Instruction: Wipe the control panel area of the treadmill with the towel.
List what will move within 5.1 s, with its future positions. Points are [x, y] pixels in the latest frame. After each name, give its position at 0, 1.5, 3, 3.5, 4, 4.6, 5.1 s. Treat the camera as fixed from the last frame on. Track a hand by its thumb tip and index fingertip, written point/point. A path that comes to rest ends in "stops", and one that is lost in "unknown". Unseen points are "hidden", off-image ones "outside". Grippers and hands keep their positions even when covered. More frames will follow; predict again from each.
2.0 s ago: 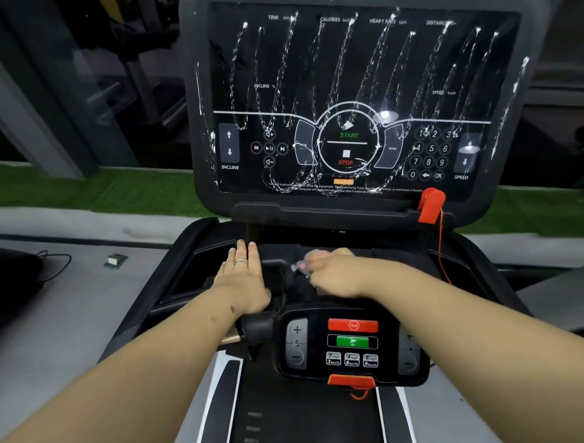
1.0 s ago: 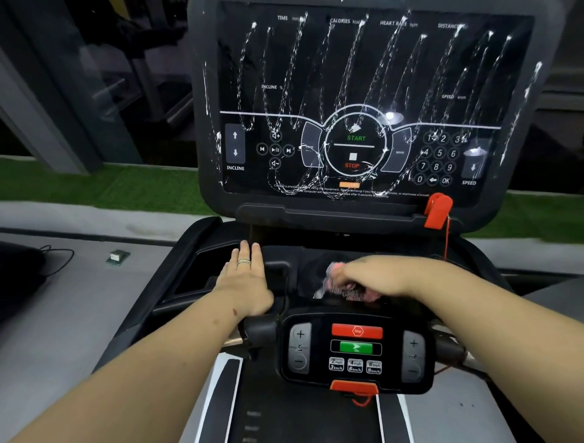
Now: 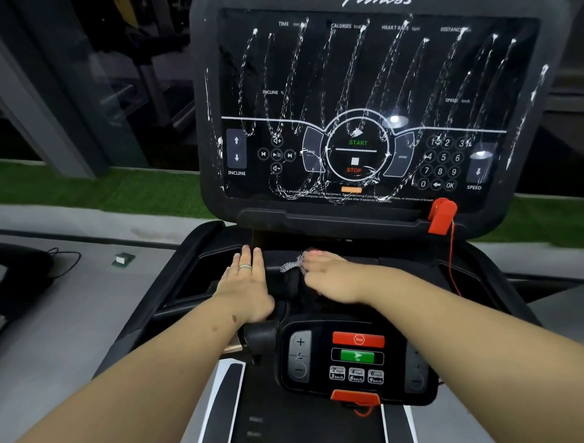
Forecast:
pink towel with striped edge: [306, 260] [335, 273] [312, 267] [309, 265] [310, 290] [342, 295] [328, 305]
right hand: [306, 277]/[303, 270] [338, 273]/[343, 293] [309, 277]/[304, 268] [302, 280]/[304, 277] [305, 278]/[306, 300] [334, 270]/[346, 311] [324, 284]/[326, 310]

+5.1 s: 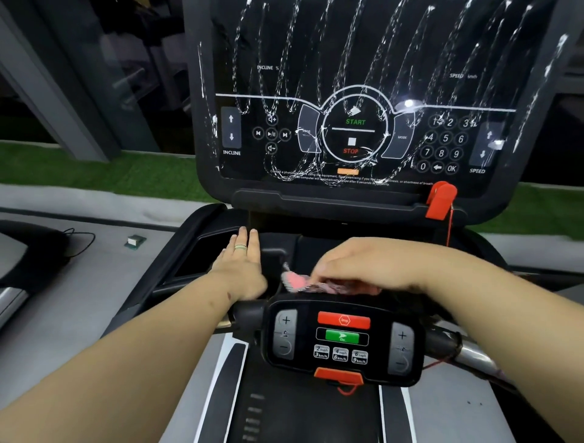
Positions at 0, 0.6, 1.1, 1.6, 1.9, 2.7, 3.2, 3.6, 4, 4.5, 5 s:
pink towel with striped edge: [315, 285] [332, 269] [305, 262] [309, 273] [301, 265] [358, 267] [368, 284] [354, 285] [377, 289] [455, 339] [455, 342]
left hand: [260, 272]/[249, 229] [255, 275]/[250, 230] [257, 275]/[250, 229] [257, 276]/[250, 230] [255, 277]/[250, 230] [255, 276]/[251, 230] [257, 267]/[250, 230] [308, 251]/[286, 252] [338, 267]/[322, 258] [356, 278]/[344, 288] [370, 274]/[353, 291]
right hand: [311, 264]/[314, 290] [315, 245]/[342, 273] [295, 256]/[307, 261] [307, 254]/[304, 274] [307, 272]/[298, 271] [381, 272]/[353, 261] [391, 283]/[368, 284] [381, 289]/[349, 283] [406, 298]/[375, 291] [447, 332]/[428, 315] [451, 327]/[428, 315]

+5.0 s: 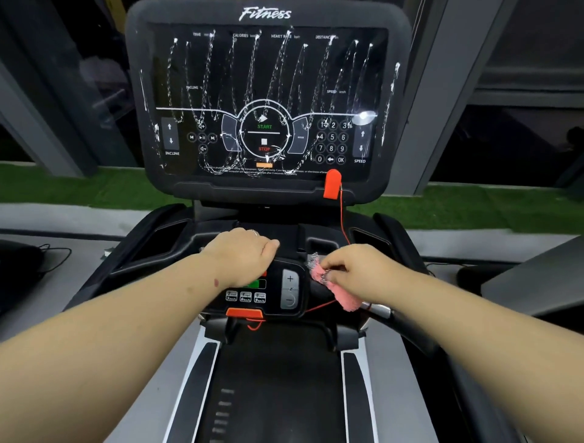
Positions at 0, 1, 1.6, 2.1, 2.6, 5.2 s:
pink towel with striped edge: [335, 285] [327, 287] [330, 293] [330, 287] [324, 279] [331, 253]
left hand: [272, 238]/[266, 256] [299, 259]/[287, 258] stops
right hand: [331, 274]/[318, 268] [320, 274]/[311, 266] [350, 305]/[330, 306] [348, 291]/[333, 294] [334, 283]/[321, 278] [338, 249]/[334, 254]

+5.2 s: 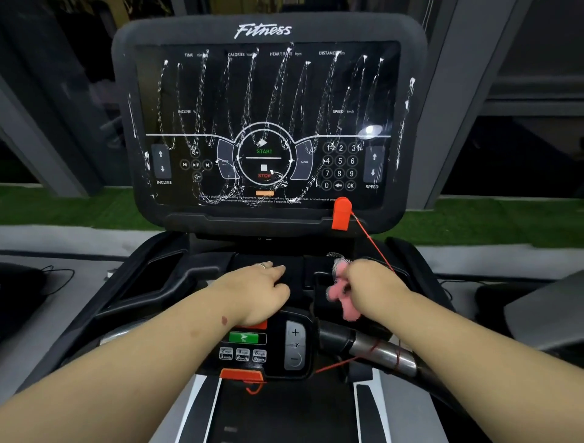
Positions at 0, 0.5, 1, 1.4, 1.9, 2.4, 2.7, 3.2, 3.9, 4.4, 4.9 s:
pink towel with striped edge: [342, 290] [351, 308] [348, 309] [346, 304] [265, 312] [261, 316] [240, 311] [246, 315] [193, 316] [210, 339] [201, 324]
right hand: [350, 286]/[345, 291] [360, 315]/[358, 310] [357, 314]/[354, 307] [354, 306]/[352, 311] [295, 314]/[264, 315] [280, 322]/[271, 332] [256, 310]/[257, 315] [232, 310]/[242, 305] [165, 313]/[199, 306] [239, 363]/[208, 347] [228, 367]/[198, 343]

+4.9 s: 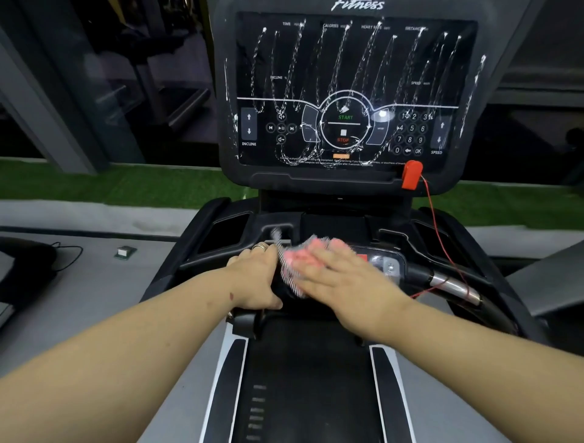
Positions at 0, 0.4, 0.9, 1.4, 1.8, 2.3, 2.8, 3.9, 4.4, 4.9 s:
pink towel with striped edge: [306, 262] [318, 262] [323, 274] [359, 254] [365, 259] [366, 260] [331, 253] [337, 246] [347, 247] [369, 250]
left hand: [282, 306]/[277, 262] [281, 305]/[278, 263] [280, 303]/[279, 260] [285, 298]/[282, 256] [289, 299]/[283, 256] [290, 300]/[287, 255] [288, 299]/[287, 254] [286, 298]/[285, 253] [284, 297]/[282, 258] [282, 296]/[283, 260]
right hand: [336, 294]/[302, 278] [346, 295]/[314, 275] [353, 303]/[317, 290] [397, 281]/[359, 265] [403, 288]/[364, 269] [400, 294]/[357, 272] [348, 256]/[317, 233] [331, 239]/[336, 254] [341, 237]/[342, 251] [368, 244]/[354, 244]

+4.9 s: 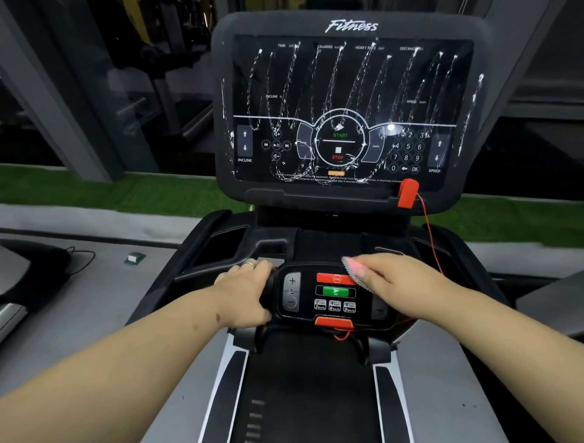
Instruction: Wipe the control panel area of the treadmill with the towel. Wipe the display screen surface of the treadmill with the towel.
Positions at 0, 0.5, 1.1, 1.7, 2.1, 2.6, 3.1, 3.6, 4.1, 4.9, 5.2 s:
pink towel with striped edge: [357, 271] [378, 280] [385, 287] [365, 276] [368, 277] [353, 171] [318, 129] [328, 85] [332, 85] [405, 14] [359, 30]
left hand: [270, 314]/[273, 277] [272, 315]/[274, 270] [271, 316]/[273, 270] [272, 291]/[288, 263] [297, 274]/[306, 250] [336, 171]/[337, 177] [321, 105]/[321, 97] [317, 91]/[314, 94] [323, 71]/[346, 67] [293, 46]/outside [294, 53]/outside
right hand: [355, 266]/[343, 264] [403, 305]/[375, 276] [407, 319]/[377, 286] [390, 293]/[362, 260] [383, 270]/[359, 267] [355, 142]/[343, 150] [328, 66]/[313, 88] [351, 17]/[342, 31] [341, 48]/[343, 29] [394, 40]/[396, 41] [342, 68]/[347, 35]

